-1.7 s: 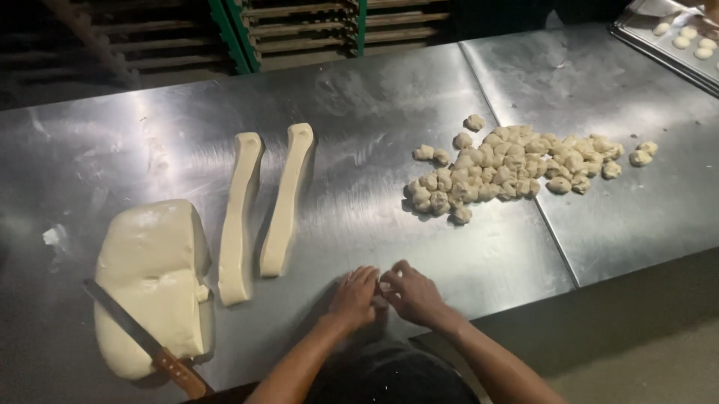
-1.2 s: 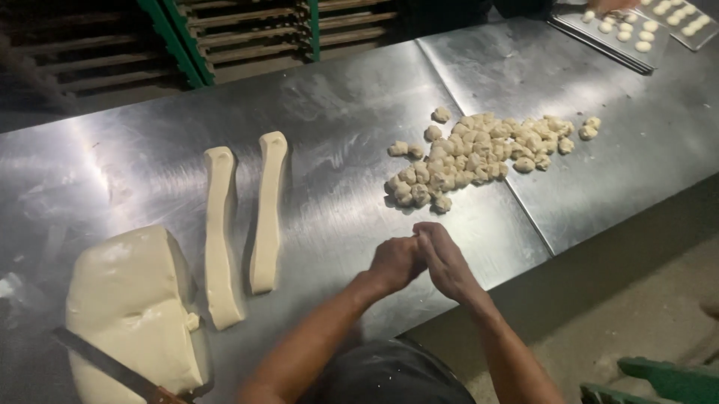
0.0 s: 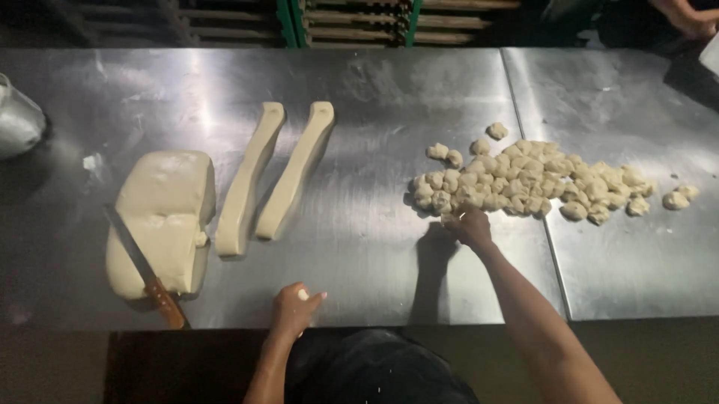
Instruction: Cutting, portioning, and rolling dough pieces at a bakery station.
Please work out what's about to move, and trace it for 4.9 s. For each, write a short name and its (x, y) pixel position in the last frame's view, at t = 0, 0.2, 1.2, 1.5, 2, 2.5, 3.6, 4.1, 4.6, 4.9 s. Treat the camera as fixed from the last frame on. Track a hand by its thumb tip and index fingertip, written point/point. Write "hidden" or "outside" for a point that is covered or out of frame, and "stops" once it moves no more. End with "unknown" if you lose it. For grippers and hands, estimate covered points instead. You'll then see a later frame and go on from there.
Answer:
long dough strip: (295, 171) (295, 171) (295, 171) (295, 171) (295, 171) (295, 171) (264, 145) (273, 152) (360, 214) (408, 284)
short dough piece: (302, 294) (312, 275) hidden hidden (450, 260) (417, 243) hidden hidden hidden hidden
left hand: (323, 295)/(304, 303) (329, 285)/(310, 271) (421, 241)/(412, 243) (444, 240)/(435, 239) (394, 219)/(395, 222) (429, 243)/(417, 231) (241, 191)/(240, 186) (260, 189)/(243, 178) (293, 217)/(304, 201) (344, 259)/(361, 247)
right hand: (447, 218)/(460, 212) (467, 185)/(483, 151) (422, 210)/(416, 211) (453, 218)/(451, 234) (438, 258)/(441, 268) (421, 240)/(408, 229) (280, 109)/(290, 88) (292, 109)/(292, 101) (448, 208)/(454, 206) (442, 271)/(459, 251)

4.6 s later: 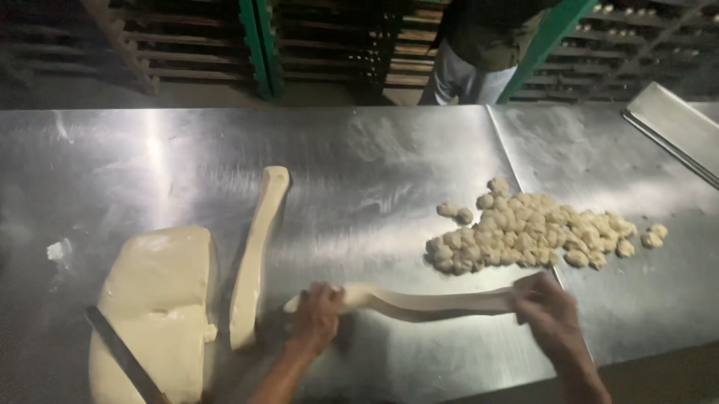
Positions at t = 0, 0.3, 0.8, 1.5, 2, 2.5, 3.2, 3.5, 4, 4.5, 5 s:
long dough strip: (410, 304) (464, 372) (446, 358) (430, 354) (422, 343) (402, 348) (430, 347) (426, 350) (440, 360) (459, 356) (433, 351)
left hand: (330, 311)/(341, 291) (392, 353)/(406, 335) (363, 384)/(359, 356) (371, 402)/(343, 364) (352, 274)/(325, 248) (314, 282)/(318, 282) (482, 370)/(483, 348) (426, 358)/(425, 342) (593, 332)/(584, 287) (615, 377)/(615, 331) (584, 375)/(577, 361)
right hand: (517, 299)/(519, 294) (498, 355)/(510, 328) (433, 382)/(430, 346) (437, 371)/(433, 348) (441, 381)/(441, 349) (459, 389)/(465, 352) (540, 317)/(546, 306) (554, 332)/(553, 327) (598, 388)/(593, 379) outside (616, 371)/(610, 361)

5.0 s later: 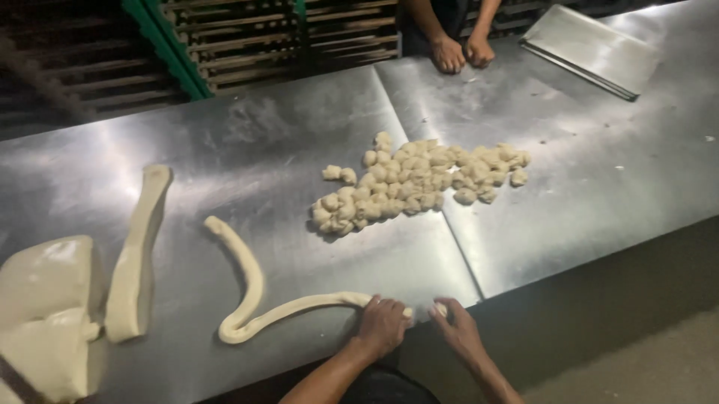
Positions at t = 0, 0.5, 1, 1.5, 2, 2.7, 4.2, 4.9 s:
long dough strip: (249, 328) (129, 327) (152, 343) (196, 337) (146, 320) (204, 333) (169, 336) (170, 325)
left hand: (406, 319)/(402, 308) (233, 268)/(231, 259) (190, 284)/(188, 287) (187, 290)/(178, 260) (225, 275)/(225, 281) (206, 251)/(205, 245) (250, 284)/(246, 289) (191, 277)/(189, 234)
right hand: (431, 310)/(436, 301) (204, 267)/(202, 245) (193, 261)/(204, 274) (156, 296)/(145, 286) (212, 259)/(204, 252) (127, 318)/(131, 317) (245, 257)/(243, 248) (130, 291)/(118, 267)

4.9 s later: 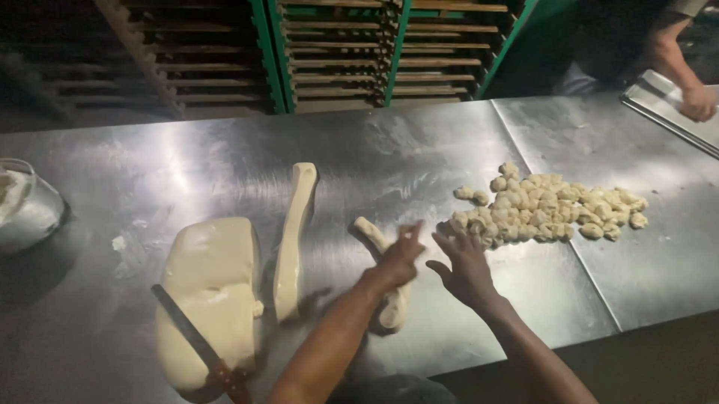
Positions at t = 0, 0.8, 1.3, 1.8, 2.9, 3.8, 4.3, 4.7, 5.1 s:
long dough strip: (393, 303) (418, 298) (451, 293) (430, 298) (440, 289) (428, 259) (400, 256) (413, 264) (416, 276)
left hand: (411, 263)/(422, 223) (422, 258)/(422, 255) (514, 270)/(499, 271) (439, 250)/(436, 249) (447, 249)/(446, 247) (474, 251)/(469, 253) (445, 270)/(441, 270) (479, 269)/(472, 270) (426, 267)/(427, 243)
right hand: (426, 262)/(429, 238) (471, 334)/(483, 340) (520, 245)/(516, 237) (475, 317)/(471, 319) (497, 304)/(494, 306) (490, 256)/(491, 268) (461, 255)/(460, 247) (486, 242)/(481, 248) (480, 268)/(484, 253)

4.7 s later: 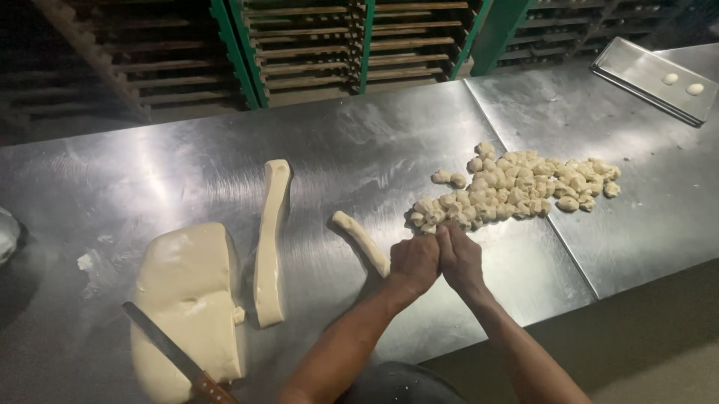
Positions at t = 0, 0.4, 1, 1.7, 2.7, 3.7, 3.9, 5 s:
long dough strip: (374, 256) (384, 267) (389, 252) (370, 257) (427, 297) (400, 302) (375, 308) (374, 301)
left hand: (439, 256)/(433, 257) (394, 257)/(393, 233) (444, 251)/(430, 256) (416, 284)/(416, 268) (349, 300)/(352, 275) (472, 265)/(456, 273) (457, 262)/(450, 262) (471, 244)/(468, 240)
right hand: (443, 229)/(441, 235) (438, 255)/(439, 240) (447, 241)/(446, 225) (405, 231)/(400, 220) (507, 322)/(503, 277) (476, 251)/(471, 237) (456, 235)/(451, 240) (471, 217)/(472, 228)

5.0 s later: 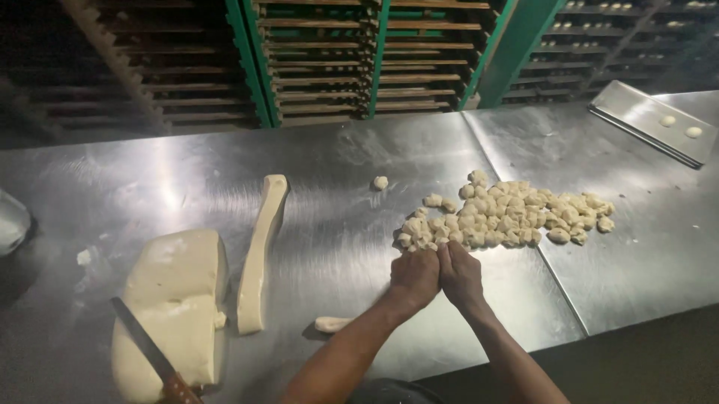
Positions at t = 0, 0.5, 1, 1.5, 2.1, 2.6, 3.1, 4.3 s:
long dough strip: (340, 324) (347, 339) (347, 329) (324, 307) (353, 294) (375, 284) (424, 256) (361, 269)
left hand: (440, 272)/(437, 268) (406, 276)/(404, 242) (419, 275)/(412, 278) (338, 264)/(341, 247) (398, 273)/(392, 274) (374, 261)/(372, 253) (432, 263)/(420, 257) (423, 248)/(418, 250)
right hand: (442, 245)/(444, 256) (420, 280)/(413, 262) (416, 254)/(408, 252) (344, 268)/(348, 254) (395, 247)/(392, 245) (404, 301)/(405, 304) (437, 237)/(429, 230) (414, 229)/(410, 229)

